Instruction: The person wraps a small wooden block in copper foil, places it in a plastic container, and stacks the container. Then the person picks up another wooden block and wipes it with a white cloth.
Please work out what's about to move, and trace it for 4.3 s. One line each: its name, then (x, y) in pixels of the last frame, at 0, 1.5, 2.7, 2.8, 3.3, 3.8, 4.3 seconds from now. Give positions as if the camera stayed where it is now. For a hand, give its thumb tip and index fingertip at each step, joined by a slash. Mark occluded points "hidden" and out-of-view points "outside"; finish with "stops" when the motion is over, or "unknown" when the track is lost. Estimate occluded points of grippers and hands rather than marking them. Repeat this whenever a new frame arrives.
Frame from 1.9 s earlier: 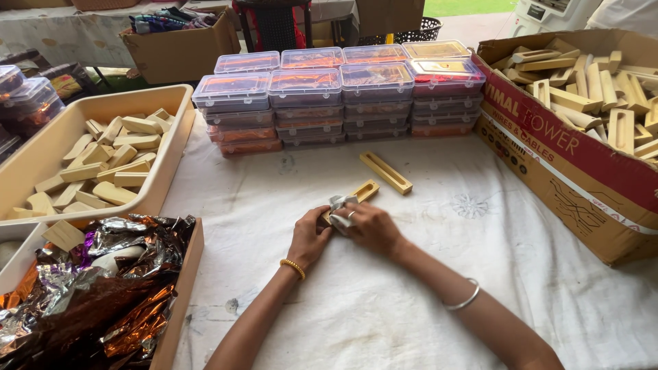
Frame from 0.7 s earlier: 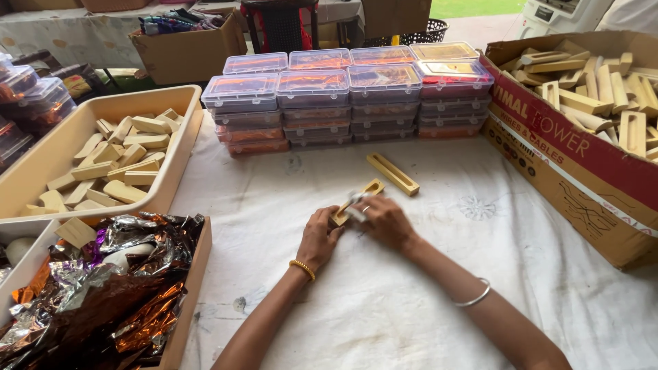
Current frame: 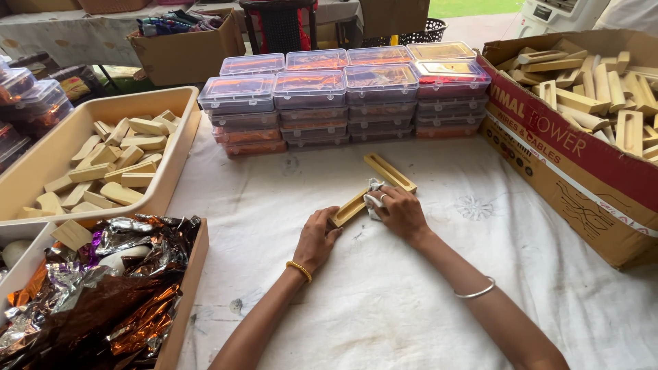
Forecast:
white cloth: (374, 198) (350, 216) (366, 200) (368, 198) (369, 198) (354, 210) (356, 210)
left hand: (341, 231)/(338, 208) (337, 228)/(338, 204) (343, 224)/(339, 206) (342, 228)/(339, 208) (335, 230)/(311, 207) (342, 227)/(332, 213) (349, 226)/(336, 199)
right hand: (371, 204)/(373, 194) (344, 221)/(344, 213) (360, 208)/(363, 197) (362, 207)/(366, 196) (363, 207)/(367, 196) (353, 222)/(350, 208) (351, 217)/(354, 207)

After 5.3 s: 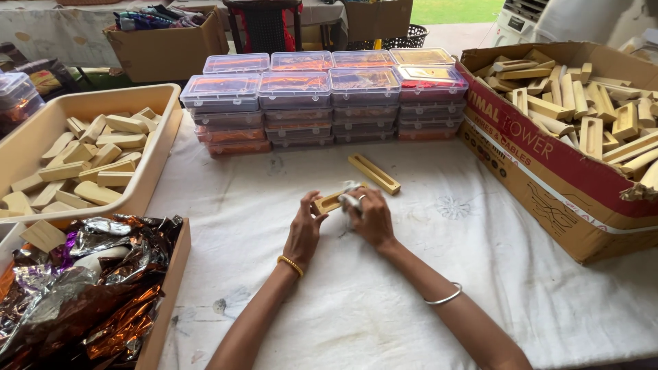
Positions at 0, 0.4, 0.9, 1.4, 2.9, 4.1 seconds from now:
white cloth: (350, 198) (344, 202) (347, 201) (353, 202) (341, 208) (327, 210)
left hand: (324, 212)/(315, 191) (324, 214)/(311, 196) (321, 212)/(313, 195) (320, 212)/(312, 193) (324, 220)/(324, 202) (322, 222)/(324, 205)
right hand: (345, 202)/(348, 194) (343, 210)/(343, 196) (341, 210)/(344, 195) (348, 200)/(355, 191) (341, 212)/(336, 193) (333, 217)/(326, 202)

